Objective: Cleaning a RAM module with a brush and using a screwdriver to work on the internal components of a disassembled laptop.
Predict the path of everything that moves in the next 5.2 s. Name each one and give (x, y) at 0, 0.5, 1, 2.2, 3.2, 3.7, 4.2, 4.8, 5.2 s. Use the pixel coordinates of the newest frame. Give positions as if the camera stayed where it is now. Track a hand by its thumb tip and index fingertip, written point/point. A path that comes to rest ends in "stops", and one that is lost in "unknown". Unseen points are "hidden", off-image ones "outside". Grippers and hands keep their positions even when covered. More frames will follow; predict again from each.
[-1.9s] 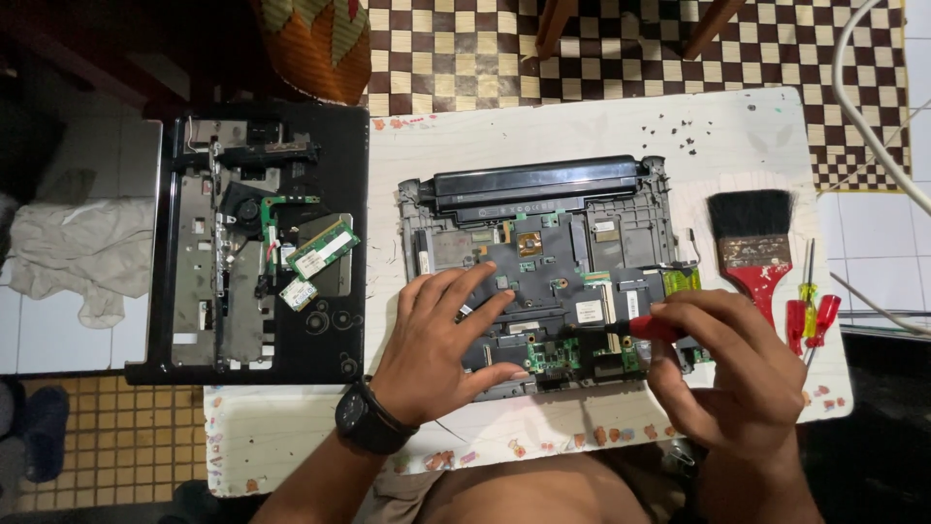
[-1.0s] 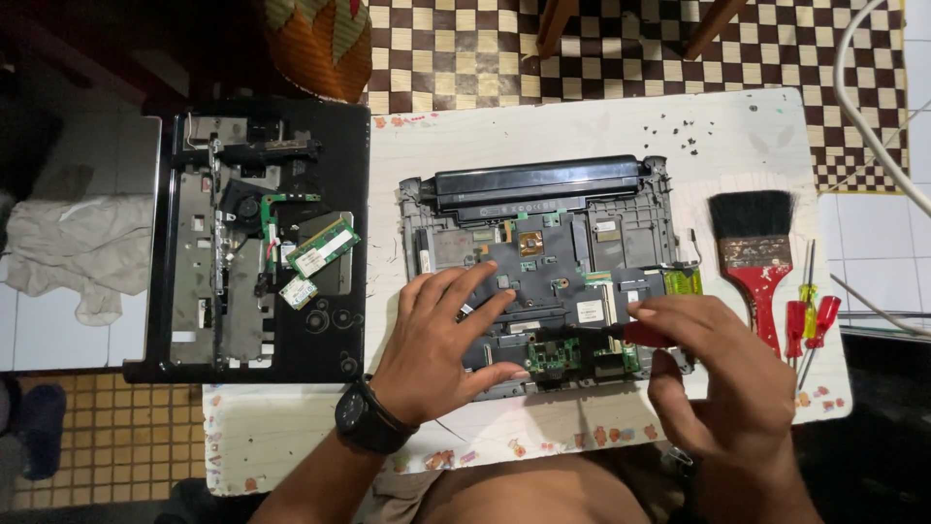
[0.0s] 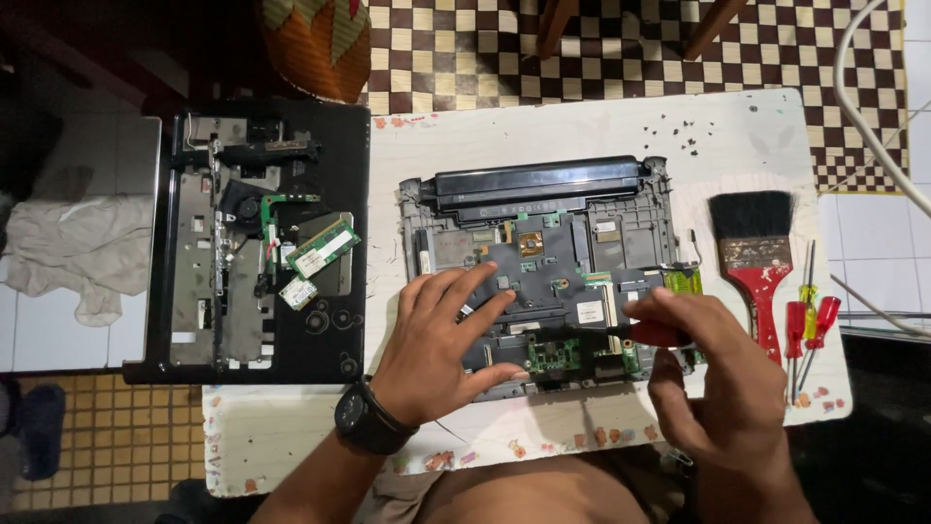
red and black handled screwdriver: (649, 333) (656, 331) (703, 310) (858, 139) (851, 139) (841, 140) (812, 152) (655, 302) (574, 324)
left hand: (523, 373)/(510, 296) (522, 373)/(511, 297) (526, 378)/(511, 298) (699, 142)/(692, 138) (618, 134)/(609, 138) (619, 149)/(622, 127) (506, 327)/(502, 294) (491, 345)/(484, 309) (509, 338)/(519, 329)
right hand: (658, 363)/(664, 295) (646, 326)/(674, 289) (730, 305)/(773, 262) (917, 114)/outside (905, 114)/outside (898, 115)/outside (873, 123)/(912, 84) (658, 308)/(686, 260) (559, 334)/(572, 290)

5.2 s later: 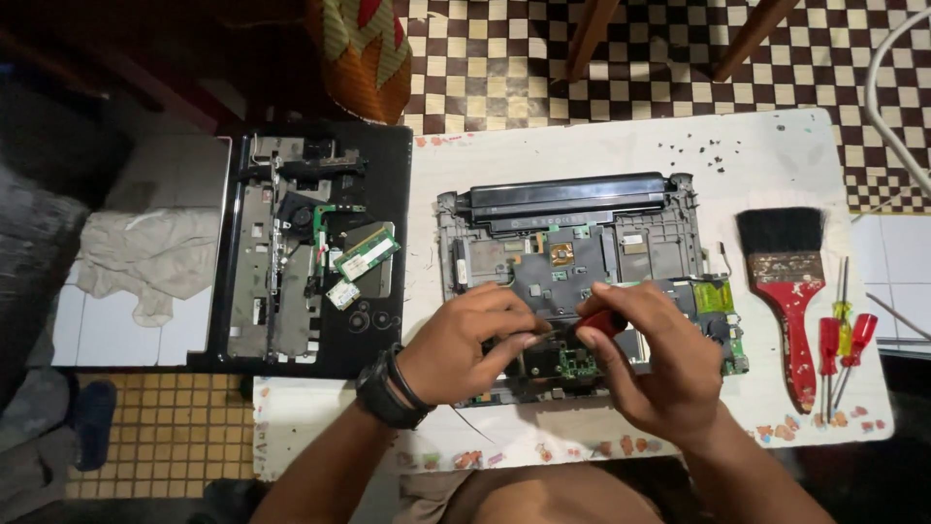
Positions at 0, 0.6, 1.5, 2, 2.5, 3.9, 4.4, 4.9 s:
red and black handled screwdriver: (596, 323) (577, 325) (559, 337) (535, 337) (540, 342) (549, 337) (544, 333) (540, 332)
left hand: (535, 339)/(544, 331) (524, 340)/(543, 332) (531, 347)/(541, 336) (530, 345)/(524, 339) (524, 345)/(536, 334) (531, 350)/(544, 330) stops
right hand: (583, 334)/(595, 291) (563, 334)/(575, 293) (546, 349)/(554, 312) (565, 359)/(528, 330) (529, 356)/(546, 330) (574, 367)/(534, 310) (548, 353)/(530, 320) (569, 352)/(535, 316)

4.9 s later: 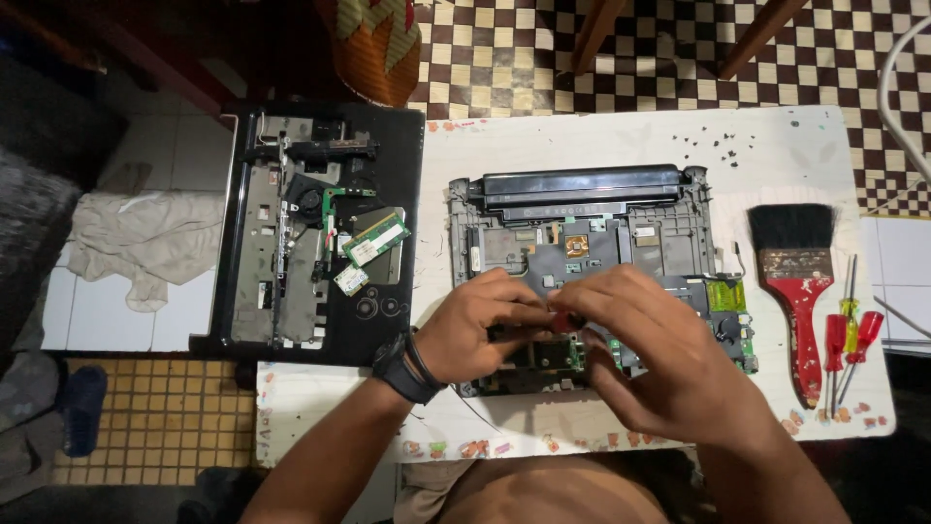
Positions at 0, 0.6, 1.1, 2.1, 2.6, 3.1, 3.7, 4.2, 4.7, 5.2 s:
red and black handled screwdriver: (561, 320) (566, 331) (560, 326) (589, 317) (647, 298) (811, 200) (827, 142) (817, 142) stops
left hand: (544, 339)/(558, 321) (550, 344)/(550, 329) (547, 339)/(546, 325) (534, 326)/(548, 309) (528, 312)/(541, 299) (557, 317)/(558, 296) (697, 151)/(699, 132) (690, 149)/(688, 145) (675, 149)/(666, 152) (672, 144)/(666, 138)
right hand: (591, 341)/(558, 303) (564, 351)/(555, 305) (552, 352)/(551, 311) (574, 330)/(582, 300) (632, 310)/(640, 279) (853, 184)/(855, 172) (875, 125)/(872, 129) (858, 124)/(856, 128) (842, 128)/(845, 132) (844, 126)/(849, 128)

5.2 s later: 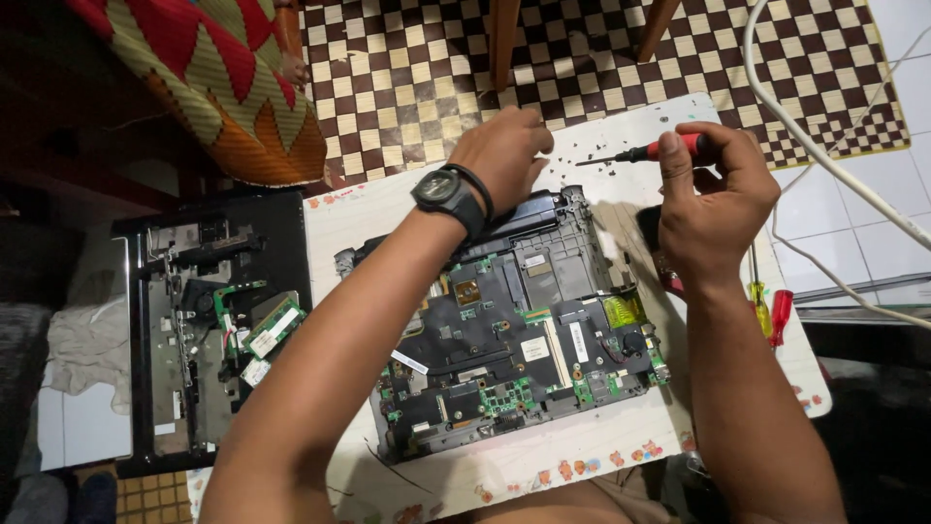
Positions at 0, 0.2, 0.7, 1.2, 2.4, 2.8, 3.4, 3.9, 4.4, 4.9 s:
red and black handled screwdriver: (646, 153) (643, 153) (625, 198) (477, 336) (403, 362) (404, 365) (394, 368) (367, 387) (366, 388) (347, 395)
left hand: (549, 165)/(544, 160) (514, 170)/(506, 158) (368, 316)/(360, 282) (340, 316)/(353, 299) (388, 376)/(403, 354) (392, 377)/(402, 357) (391, 377)/(399, 358) (385, 394)/(392, 374) (397, 390)/(390, 375) (400, 381)/(383, 377)
right hand: (666, 133)/(677, 131) (669, 132)/(677, 136) (651, 163)/(666, 179) (468, 338)/(483, 317) (399, 370)/(393, 346) (400, 373)/(394, 347) (390, 378)/(385, 354) (360, 403)/(361, 382) (362, 399)/(360, 384) (350, 410)/(347, 392)

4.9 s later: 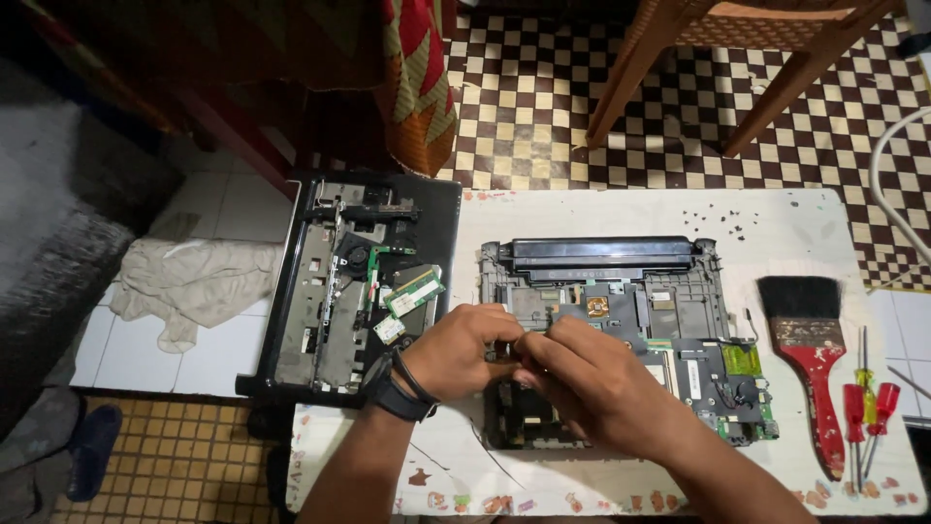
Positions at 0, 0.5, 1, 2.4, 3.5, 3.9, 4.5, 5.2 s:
red and black handled screwdriver: (524, 358) (526, 361) hidden (534, 362) (534, 353) (547, 359) (536, 351) (541, 354)
right hand: (524, 372)/(523, 356) (528, 372)/(525, 353) (528, 372)/(518, 353) (530, 370)/(556, 365) (529, 364)/(534, 340) (521, 368)/(538, 343) (529, 365)/(537, 334) (535, 375)/(533, 324)

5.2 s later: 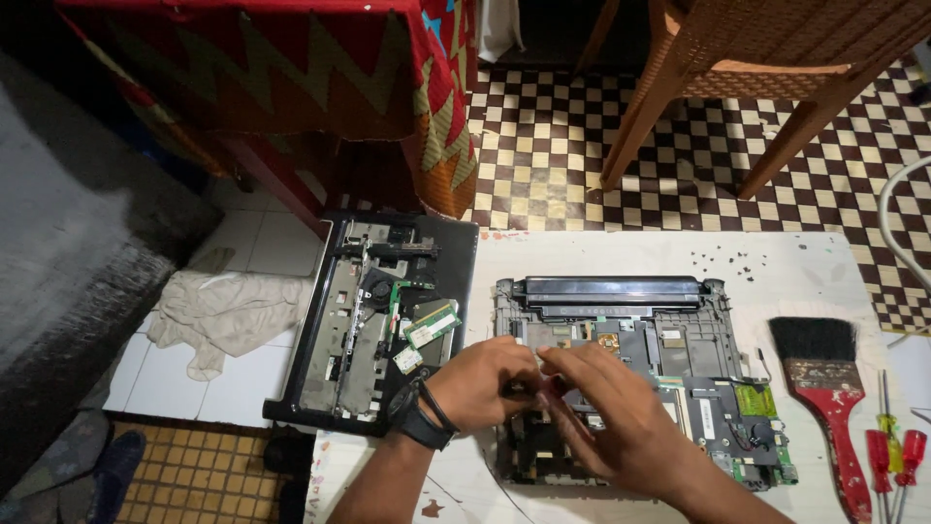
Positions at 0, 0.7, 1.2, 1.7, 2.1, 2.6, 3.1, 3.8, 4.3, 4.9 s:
right hand: (547, 407)/(543, 356) (544, 397)/(540, 368) (537, 401)/(546, 364) (540, 401)/(540, 359) (547, 402)/(545, 350) (549, 399)/(552, 355) (550, 398)/(557, 355) (544, 408)/(546, 373) (539, 399)/(552, 378) (547, 397)/(547, 362)

